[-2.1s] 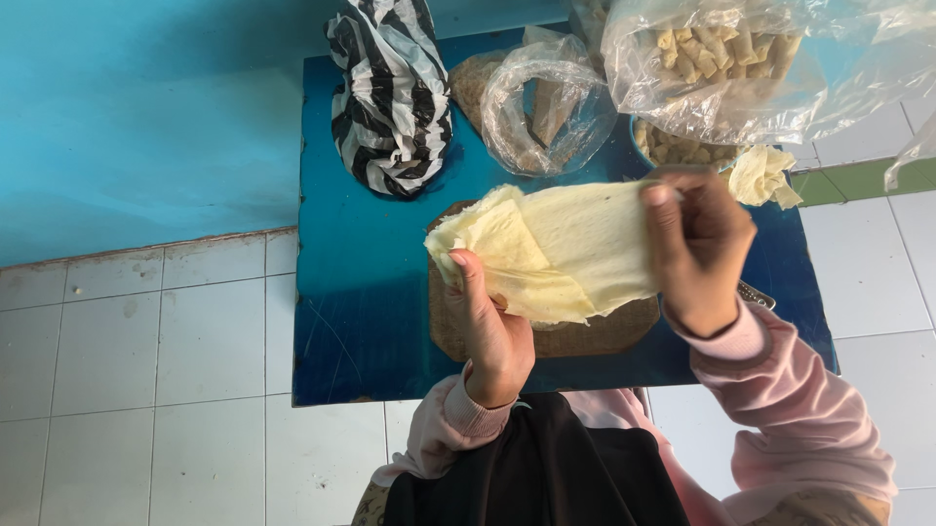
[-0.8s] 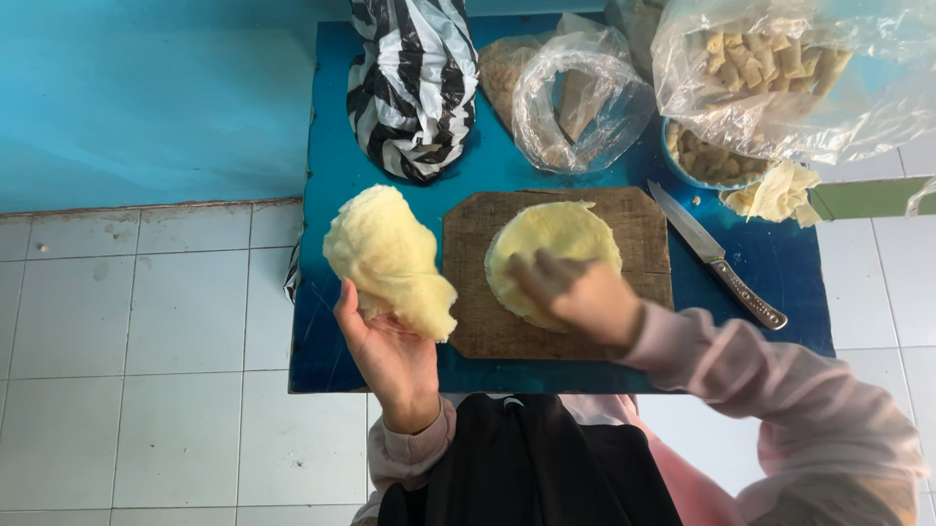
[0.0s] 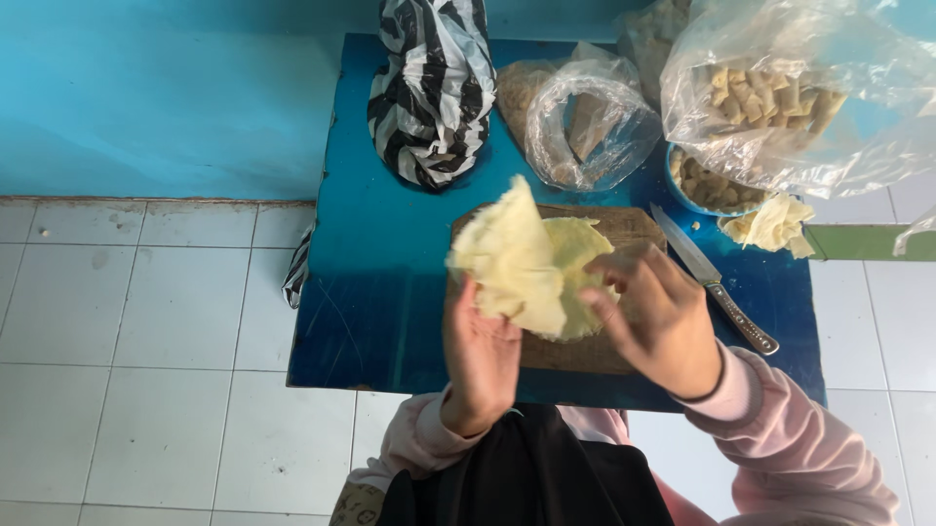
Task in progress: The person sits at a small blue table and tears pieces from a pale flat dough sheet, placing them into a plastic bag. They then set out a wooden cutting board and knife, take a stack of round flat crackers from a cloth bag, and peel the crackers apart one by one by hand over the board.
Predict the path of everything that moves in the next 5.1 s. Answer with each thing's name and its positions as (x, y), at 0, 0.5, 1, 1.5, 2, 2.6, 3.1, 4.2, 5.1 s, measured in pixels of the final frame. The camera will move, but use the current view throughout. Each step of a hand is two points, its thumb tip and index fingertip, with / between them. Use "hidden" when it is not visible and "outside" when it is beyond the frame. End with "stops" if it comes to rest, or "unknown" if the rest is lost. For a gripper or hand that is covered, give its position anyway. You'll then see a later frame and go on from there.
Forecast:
stack of round pale yellow dough sheets: (507, 260) (539, 262) (538, 273) (530, 281) (385, 299) (401, 295) (524, 288) (580, 354) (540, 325)
thin round pale dough sheet: hidden hidden (600, 286) (633, 248) (608, 190) (550, 270) stops
left hand: (463, 283)/(495, 247) (494, 282)/(533, 242) (514, 283)/(540, 251) (482, 288)/(510, 261) (339, 318)/(363, 280) (355, 314)/(379, 274) (456, 296)/(494, 260) (501, 283)/(569, 280) (472, 301)/(541, 283)
right hand: (575, 294)/(595, 268) (593, 248)/(599, 235) (577, 228)/(575, 226) (629, 168)/(641, 160) (608, 151)/(626, 142) (518, 291)/(524, 265) (609, 234)/(557, 239) (579, 320)/(569, 279) (585, 290)/(579, 270)

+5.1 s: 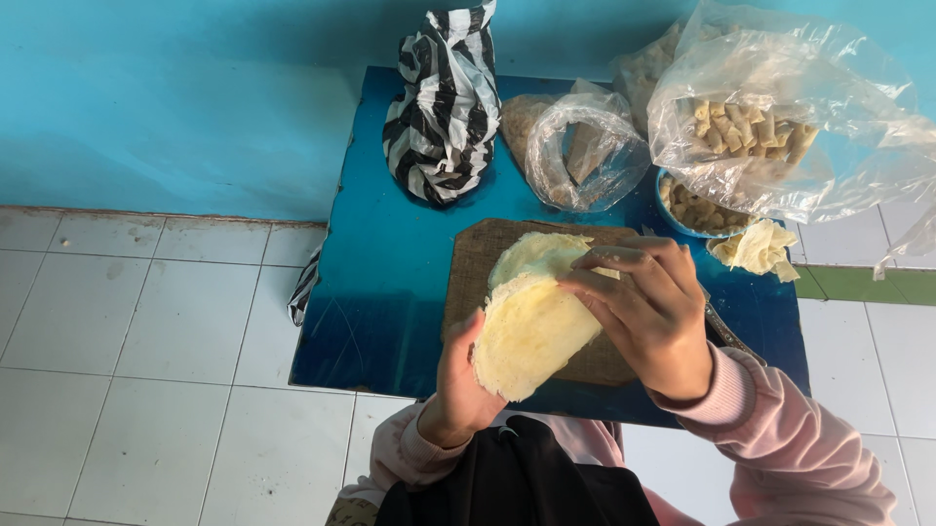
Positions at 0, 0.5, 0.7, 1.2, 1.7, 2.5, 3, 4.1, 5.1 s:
stack of round pale yellow dough sheets: (534, 330) (538, 333) (548, 325) (566, 323) (577, 326) (539, 268) (524, 269) (510, 275) (497, 299)
thin round pale dough sheet: hidden hidden hidden hidden hidden hidden hidden (547, 281) (611, 238)
left hand: (471, 307)/(537, 294) (468, 282)/(543, 276) (478, 296)/(539, 279) (450, 304)/(534, 308) (521, 308)/(563, 301) (508, 297)/(544, 280) (514, 305)/(550, 290) (465, 297)/(505, 262) (429, 313)/(458, 288)
right hand: (576, 296)/(570, 274) (567, 291)/(584, 273) (629, 253)/(636, 235) (613, 296)/(606, 275) (596, 292)/(588, 271) (538, 312)/(556, 293) (551, 299)/(560, 285) (569, 239)/(548, 239) (687, 164)/(674, 176)

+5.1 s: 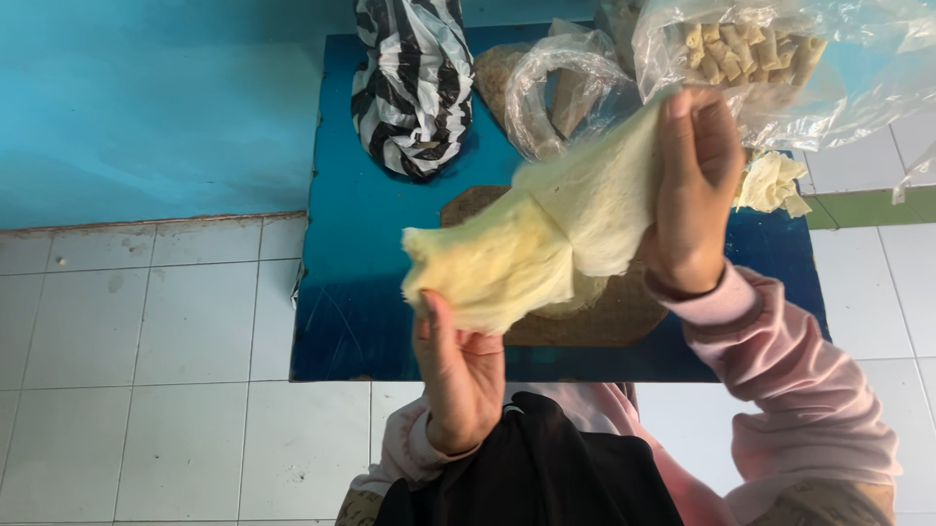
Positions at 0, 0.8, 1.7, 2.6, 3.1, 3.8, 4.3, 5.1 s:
stack of round pale yellow dough sheets: (490, 272) (353, 320) (453, 280) (602, 303) (575, 261) (550, 242) (532, 243) (531, 243)
thin round pale dough sheet: (604, 193) (611, 178) (544, 242) (544, 242) hidden hidden hidden hidden
left hand: (421, 295)/(448, 265) (292, 344)/(307, 304) (396, 290)/(419, 257) (424, 266)/(510, 253) (517, 253)/(575, 226) (506, 253)/(556, 231) (466, 249)/(552, 220) (552, 292)/(556, 236)
right hand: (680, 100)/(667, 116) (620, 141)/(611, 135) (525, 284)/(513, 258) (605, 303)/(595, 287) (581, 212)/(579, 207) (590, 318)/(575, 288) (582, 290)/(568, 276) (572, 258)/(569, 250)

